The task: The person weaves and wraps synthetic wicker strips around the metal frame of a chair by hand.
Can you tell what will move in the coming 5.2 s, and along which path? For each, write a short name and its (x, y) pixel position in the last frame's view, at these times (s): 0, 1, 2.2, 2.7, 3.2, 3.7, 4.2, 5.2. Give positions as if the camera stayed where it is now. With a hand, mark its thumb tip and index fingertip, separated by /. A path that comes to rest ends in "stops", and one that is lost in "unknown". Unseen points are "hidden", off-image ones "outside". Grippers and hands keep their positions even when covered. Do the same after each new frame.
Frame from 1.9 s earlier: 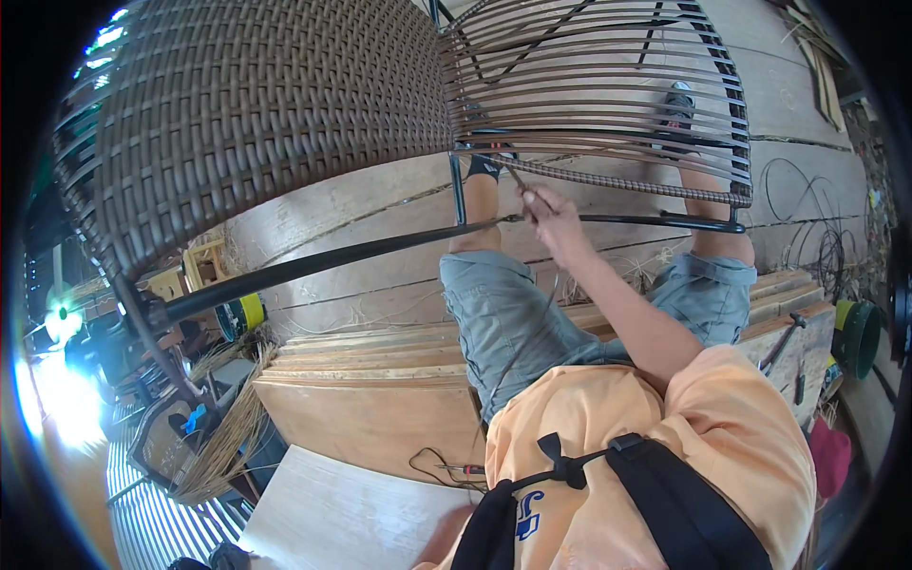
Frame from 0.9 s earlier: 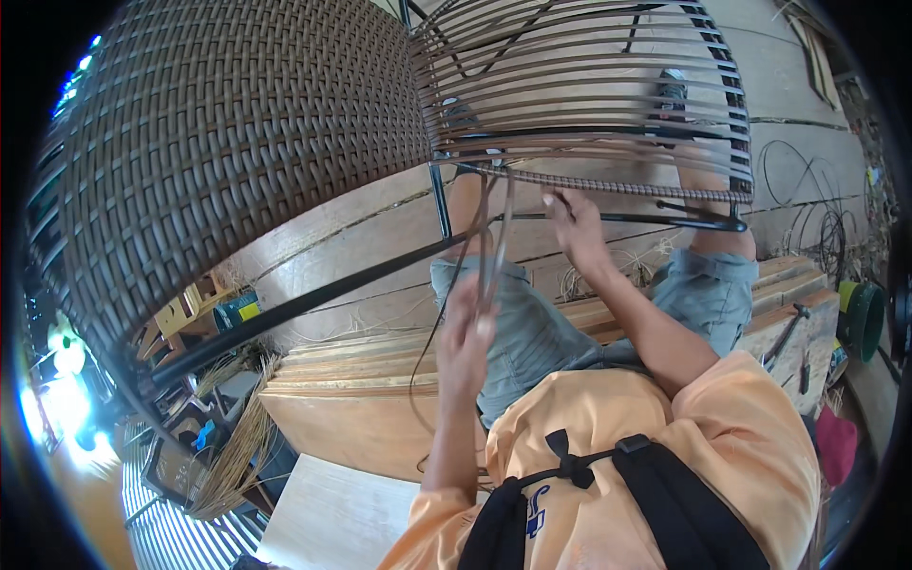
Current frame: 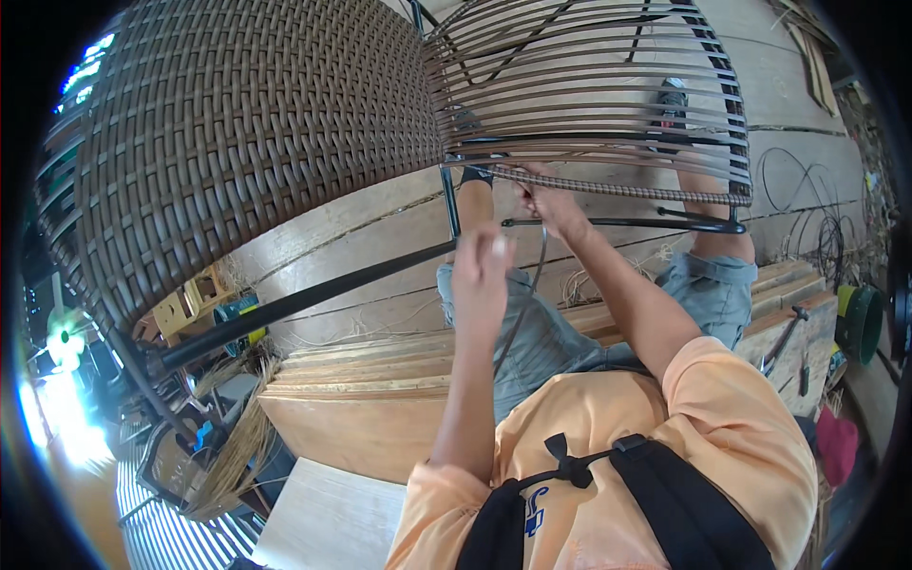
wicker chair with black metal frame: (399, 107) (408, 118) (406, 120) (415, 114) (419, 99) (444, 75) (444, 75) (431, 83)
long brown wicker strip: (537, 278) (535, 220) (550, 266) (558, 270) (555, 246) (497, 301) (516, 340) (571, 240)
left hand: (493, 245)/(496, 240) (486, 184)/(492, 185) (509, 172)/(513, 174) (493, 163)/(501, 172) (494, 190)/(510, 197) (426, 449)/(437, 457) (439, 404)/(451, 412) (527, 135)/(545, 151)
right hand: (522, 174)/(510, 176) (529, 181)/(523, 175) (525, 170)/(526, 168) (520, 179)/(508, 167) (663, 169)/(644, 165) (539, 187)/(527, 202) (568, 171)/(564, 184) (571, 151)/(555, 144)

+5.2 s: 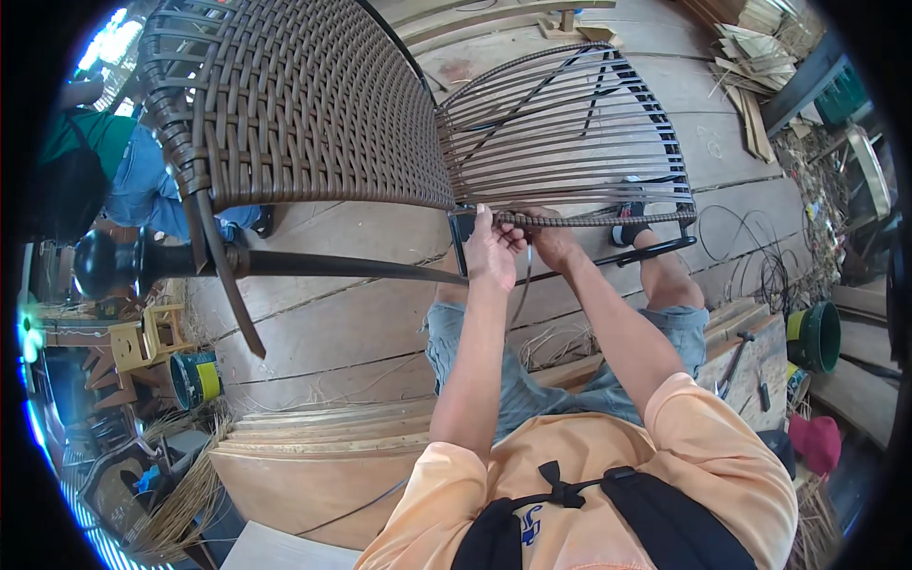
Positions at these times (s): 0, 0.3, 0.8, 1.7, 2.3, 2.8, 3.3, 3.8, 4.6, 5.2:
wicker chair with black metal frame: (413, 157) (412, 161) (422, 160) (422, 160) (424, 155) (433, 151) (415, 156) (420, 165) stops
long brown wicker strip: (522, 296) (509, 288) (455, 362) (510, 304) (494, 317) (486, 342) (478, 336) (452, 318) (484, 316) (500, 282)
left hand: (485, 206)/(499, 220) (503, 219)/(507, 224) (410, 501)/(412, 491) (507, 235)/(512, 235) (495, 333)/(505, 333) (486, 357)/(494, 361) (485, 374)/(492, 366) (498, 221)/(504, 223) (502, 210)/(501, 202) (510, 304)/(516, 310)
right hand: (521, 221)/(507, 216) (518, 223)/(510, 214) (508, 238)/(501, 244) (515, 259)/(508, 277) (526, 229)/(527, 209) (522, 217)/(530, 214) (507, 234)/(488, 225) (497, 171)/(500, 172) (530, 204)/(523, 201) (596, 201)/(597, 194)

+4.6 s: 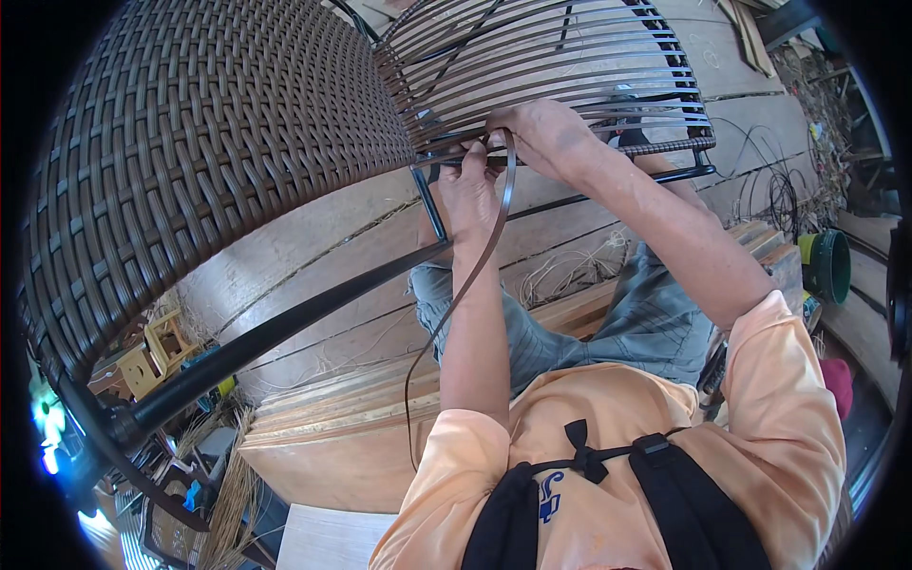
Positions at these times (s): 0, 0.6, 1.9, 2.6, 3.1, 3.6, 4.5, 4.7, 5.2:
wicker chair with black metal frame: (363, 114) (362, 116) (407, 87) (407, 78) (363, 111) stops
long brown wicker strip: (473, 275) (486, 235) (543, 322) (537, 315) (438, 312) (481, 369) (536, 310) (546, 323) (556, 322)
left hand: (476, 146)/(474, 136) (501, 262)/(510, 263) (430, 350)/(446, 372) (430, 362)/(446, 384) (436, 444)/(447, 459) (478, 497)/(476, 503) (466, 193)/(487, 180) (464, 162)/(484, 149) (446, 150)/(469, 142)
right hand: (509, 135)/(500, 132) (593, 125)/(592, 116) (725, 138)/(716, 121) (710, 140)/(704, 123) (533, 211)/(521, 212) (472, 183)/(462, 187) (487, 196)/(489, 202) (490, 198)/(490, 189) (490, 213)/(496, 194)

